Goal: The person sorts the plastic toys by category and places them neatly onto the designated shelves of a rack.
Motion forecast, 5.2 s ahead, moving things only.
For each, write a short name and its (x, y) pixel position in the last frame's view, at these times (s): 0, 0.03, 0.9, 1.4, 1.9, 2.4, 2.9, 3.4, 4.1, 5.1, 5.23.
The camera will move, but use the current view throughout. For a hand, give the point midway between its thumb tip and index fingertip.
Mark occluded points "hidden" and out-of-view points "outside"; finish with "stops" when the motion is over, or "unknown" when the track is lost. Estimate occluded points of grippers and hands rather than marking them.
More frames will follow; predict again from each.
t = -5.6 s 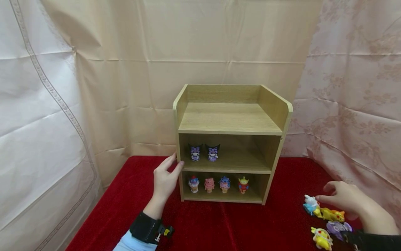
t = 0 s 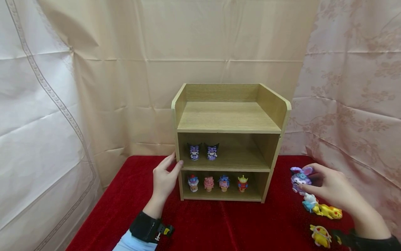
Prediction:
purple rabbit figurine: (301, 181) (299, 181) (269, 167) (251, 159) (241, 152) (237, 150) stops
right hand: (300, 181) (300, 181) (272, 168) (253, 158) (244, 152) (240, 150) (238, 150) (236, 150) (235, 148) (241, 147) (241, 147)

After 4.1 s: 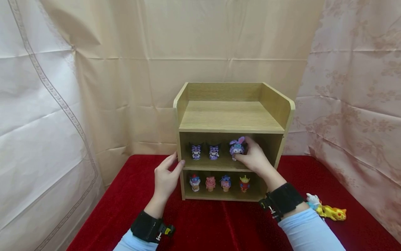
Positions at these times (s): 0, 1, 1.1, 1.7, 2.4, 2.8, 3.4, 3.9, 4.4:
right hand: (238, 148) (243, 147) (244, 147) (249, 154) (267, 164) (283, 168) (297, 173) (306, 177) (311, 183)

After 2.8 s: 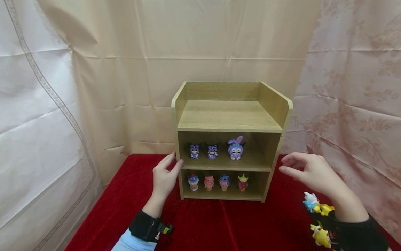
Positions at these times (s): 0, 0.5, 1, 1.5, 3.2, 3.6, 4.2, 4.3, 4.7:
right hand: (281, 167) (295, 172) (304, 176) (308, 182) unknown

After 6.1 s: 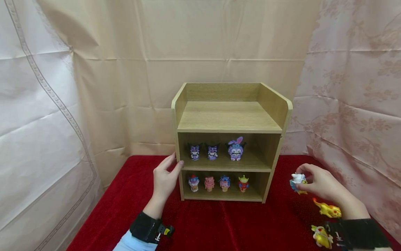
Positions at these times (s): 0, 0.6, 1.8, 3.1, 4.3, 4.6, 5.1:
Pikachu figurine in white and blue hood: (298, 183) (295, 181) (282, 180) (253, 168) (234, 141) (230, 134) (222, 123)
right hand: (296, 181) (293, 180) (280, 180) (253, 169) (233, 141) (229, 134) (222, 123)

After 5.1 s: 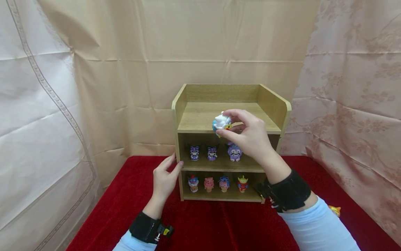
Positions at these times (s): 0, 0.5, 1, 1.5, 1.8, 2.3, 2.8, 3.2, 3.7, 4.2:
Pikachu figurine in white and blue hood: (222, 124) (216, 117) (207, 115) (203, 115) (202, 114) (202, 115) (197, 113) stops
right hand: (221, 124) (214, 116) (205, 113) (200, 112) (200, 112) (204, 113) (198, 111) (196, 110) (199, 110) (211, 112)

